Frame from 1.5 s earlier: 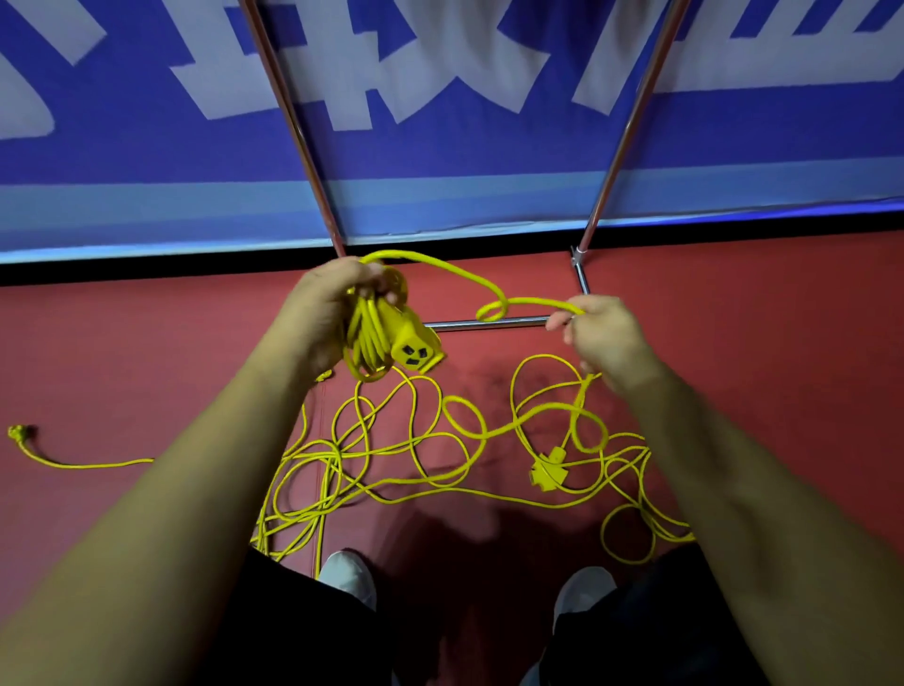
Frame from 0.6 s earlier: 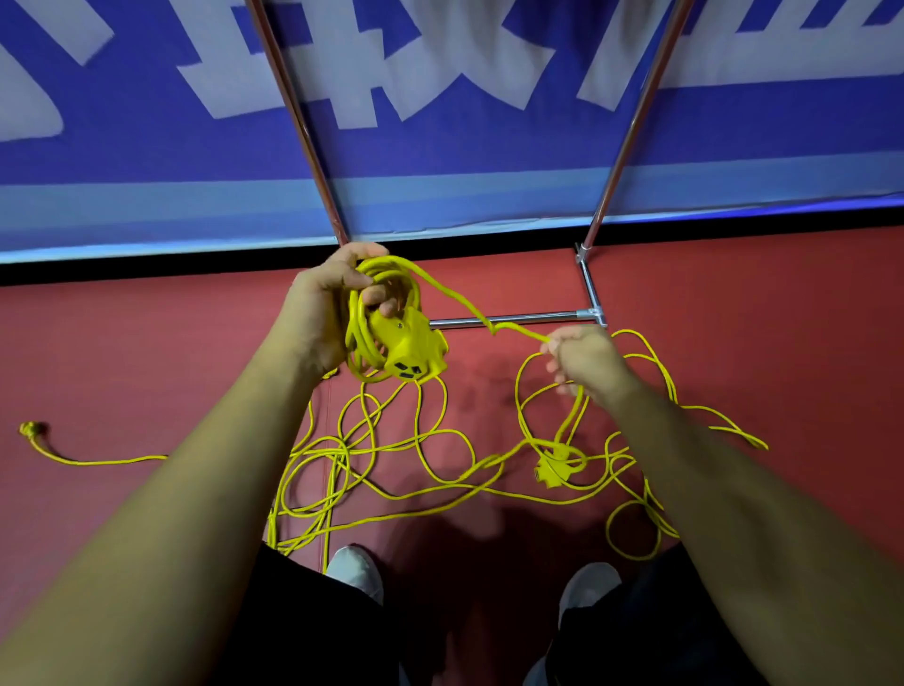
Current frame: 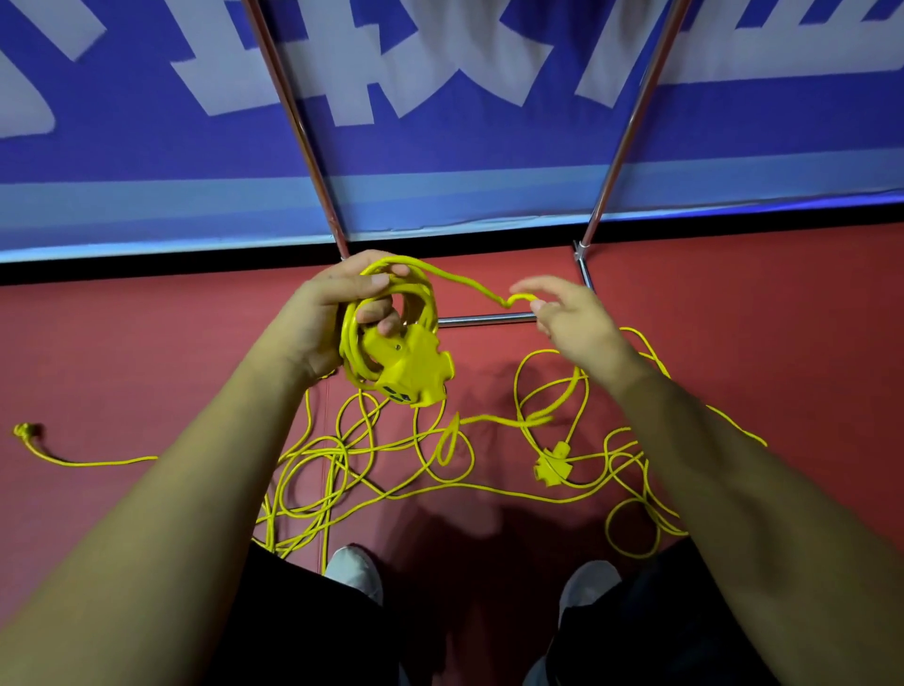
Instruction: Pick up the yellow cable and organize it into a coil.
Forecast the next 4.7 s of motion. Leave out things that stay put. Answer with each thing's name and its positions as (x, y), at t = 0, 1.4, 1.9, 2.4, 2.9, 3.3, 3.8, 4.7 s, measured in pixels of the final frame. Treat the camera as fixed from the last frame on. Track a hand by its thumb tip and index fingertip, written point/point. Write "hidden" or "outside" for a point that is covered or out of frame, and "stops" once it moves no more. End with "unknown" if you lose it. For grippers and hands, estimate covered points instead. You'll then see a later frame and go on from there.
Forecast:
yellow extension cable with socket head: (391, 337) (387, 314) (405, 322) (429, 358) (418, 330) (325, 302) (399, 347) (397, 299)
left hand: (402, 287)/(409, 280) (397, 269)/(399, 255) (434, 322)/(441, 321) (478, 372)/(485, 363) (443, 293)/(442, 279) (388, 323)/(385, 329) (420, 317)/(441, 278) (374, 241)/(365, 237)
right hand: (537, 303)/(511, 286) (449, 410)/(422, 411) (498, 375)/(467, 372) (484, 319)/(495, 327) (529, 333)/(547, 330) (558, 299)/(564, 292) (568, 288)/(565, 290) (462, 399)/(448, 414)

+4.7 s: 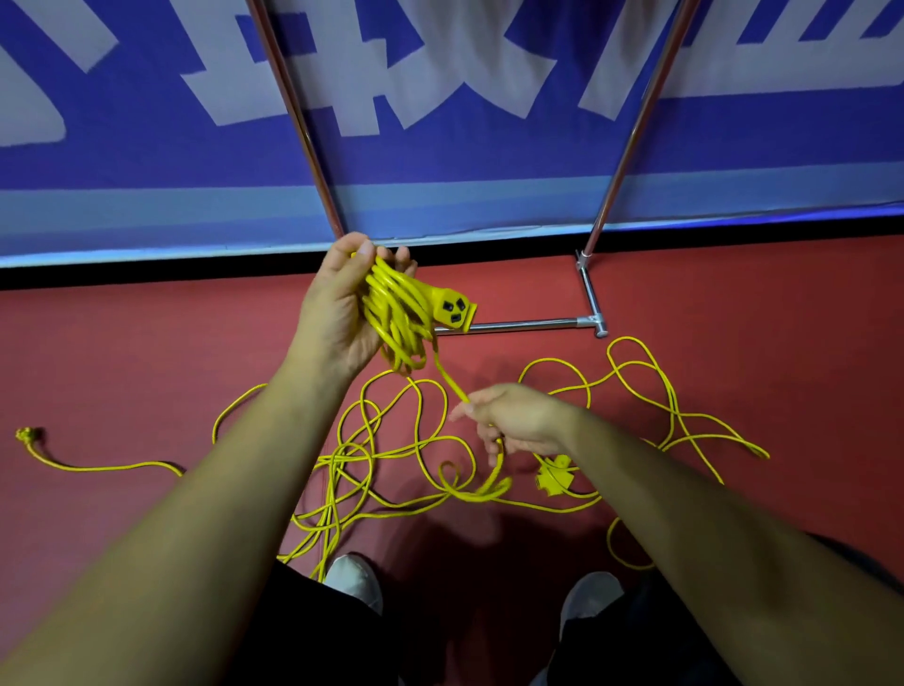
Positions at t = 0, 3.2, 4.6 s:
yellow extension cable with socket head: (401, 308) (396, 299) (389, 295)
left hand: (379, 251)/(370, 247) (374, 231)/(366, 226) (364, 240)/(343, 243)
right hand: (465, 408)/(451, 423) (512, 368)/(501, 386) (427, 416)/(432, 425)

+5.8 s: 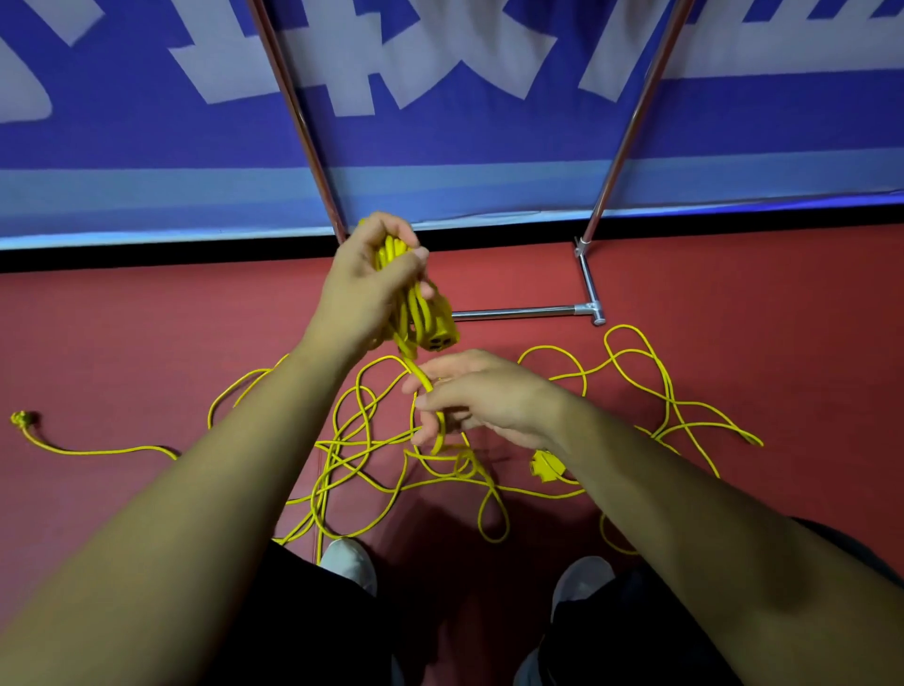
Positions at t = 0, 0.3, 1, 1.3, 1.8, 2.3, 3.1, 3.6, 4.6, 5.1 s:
yellow extension cable with socket head: (410, 300) (410, 313) (408, 374) (428, 365) (428, 353) (445, 360) (443, 345) (438, 309) (372, 246) (414, 287)
left hand: (421, 256)/(410, 246) (437, 278)/(432, 269) (449, 346)/(457, 342) (471, 358)/(475, 315) unknown
right hand: (419, 399)/(406, 399) (438, 385)/(431, 404) (496, 327)/(490, 305) (495, 307)/(513, 289) (471, 304)/(472, 272) (473, 312)/(464, 295) (515, 316)/(525, 314) (532, 305)/(539, 307) (484, 378)/(459, 375) (444, 385)/(434, 394)

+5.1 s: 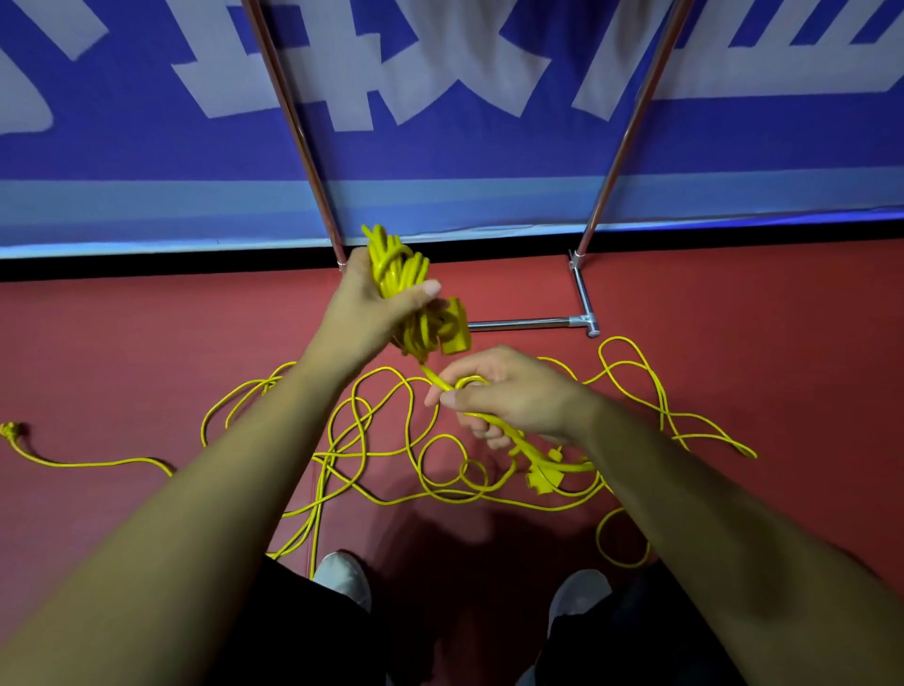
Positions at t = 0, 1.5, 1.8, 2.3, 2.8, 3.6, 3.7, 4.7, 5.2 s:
yellow extension cable with socket head: (412, 300) (344, 285) (382, 314) (357, 336) (338, 383) (416, 363) (423, 368) (379, 294) (384, 288)
left hand: (441, 286)/(403, 271) (361, 293)/(338, 268) (409, 288)/(382, 278) (383, 298)/(354, 302) (361, 346)/(336, 353) (424, 367)/(416, 346) (445, 364)/(424, 353) (331, 231)/(379, 247) (369, 257)/(374, 253)
right hand: (442, 398)/(432, 406) (581, 362)/(571, 371) (488, 379)/(464, 342) (459, 345)/(454, 355) (508, 391)/(486, 398) (491, 379)/(488, 392) (499, 364)/(497, 376) (526, 340)/(513, 344) (455, 431)/(464, 437)

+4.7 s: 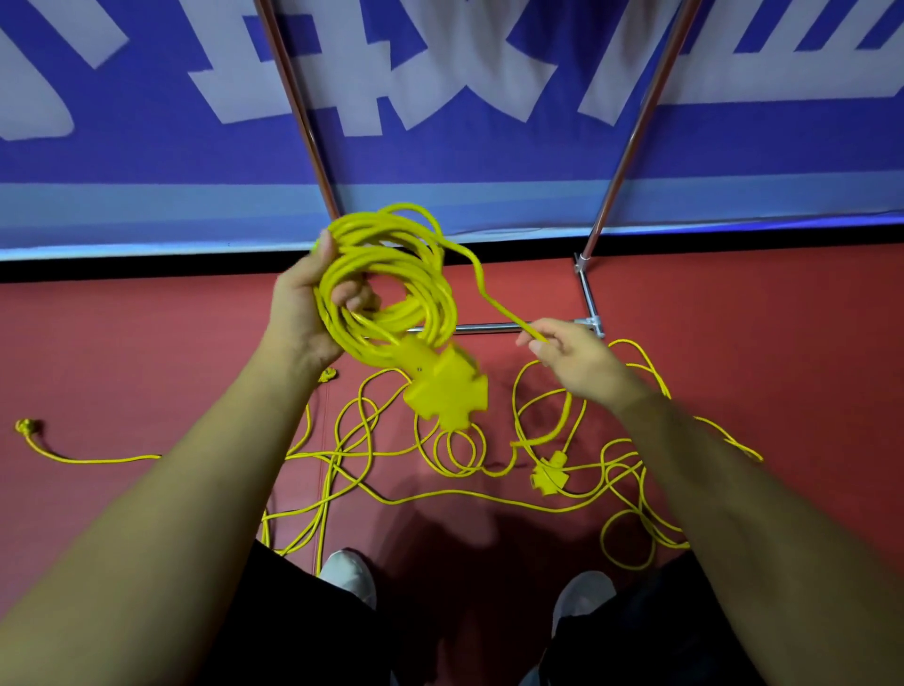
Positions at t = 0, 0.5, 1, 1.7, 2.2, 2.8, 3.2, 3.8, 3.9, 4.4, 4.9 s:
yellow extension cable with socket head: (388, 294) (393, 289) (401, 296) (437, 361) (447, 360) (437, 333) (386, 274) (396, 282) (397, 283) (434, 340) (441, 324)
left hand: (343, 232)/(389, 248) (379, 258)/(383, 254) (427, 283)/(406, 272) (468, 324)/(453, 341) (451, 358)/(450, 340) (406, 303)/(425, 312) unknown
right hand: (531, 340)/(518, 344) (461, 429)/(470, 435) (471, 401)/(442, 399) (514, 312)/(494, 318) (533, 303)/(530, 302) (531, 317)/(531, 321) (516, 376)/(502, 384) (433, 416)/(430, 421) (444, 407)/(430, 405) (509, 343)/(477, 335) (500, 330)/(492, 332)

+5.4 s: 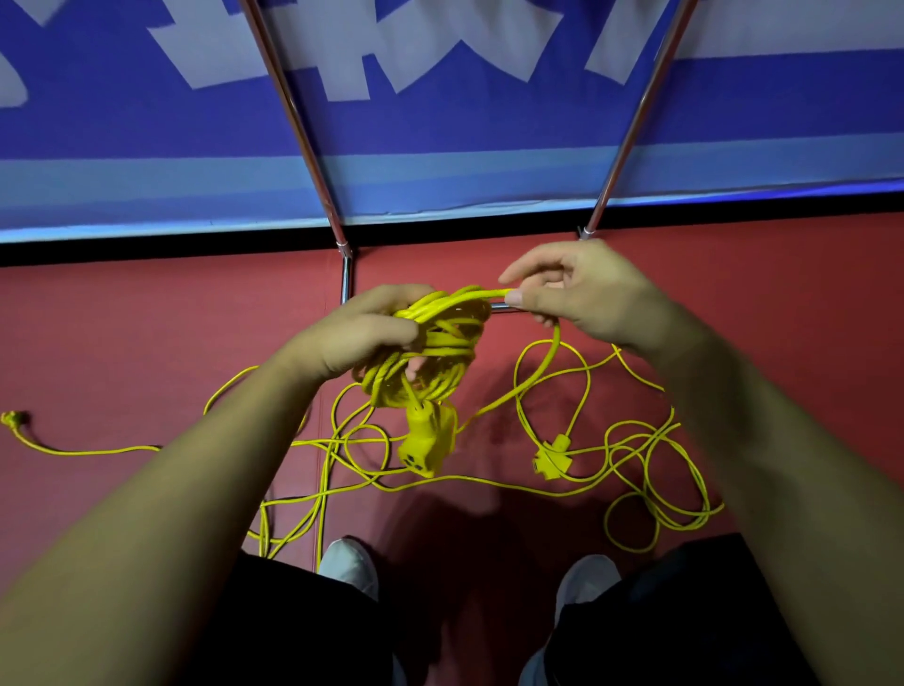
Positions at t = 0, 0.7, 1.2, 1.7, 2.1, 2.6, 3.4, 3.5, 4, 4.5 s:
yellow extension cable with socket head: (428, 351) (446, 324) (457, 311) (466, 348) (467, 296) (493, 352) (480, 352) (467, 328) (398, 237) (359, 222)
left hand: (422, 349)/(436, 336) (432, 274)/(451, 299) (432, 294)/(461, 290) (455, 347)/(463, 303) (442, 290)/(448, 236) (465, 358)/(462, 284) (445, 339)/(450, 329) (428, 313)/(434, 300) (357, 235)/(365, 234) (334, 212)/(338, 214)
right hand: (507, 298)/(500, 282) (479, 316)/(477, 251) (489, 317)/(486, 271) (475, 344)/(480, 293) (500, 304)/(497, 288) (509, 334)/(532, 334) (499, 280)/(515, 300) (535, 251)/(550, 294) (546, 307)/(535, 307) (517, 308)/(504, 315)

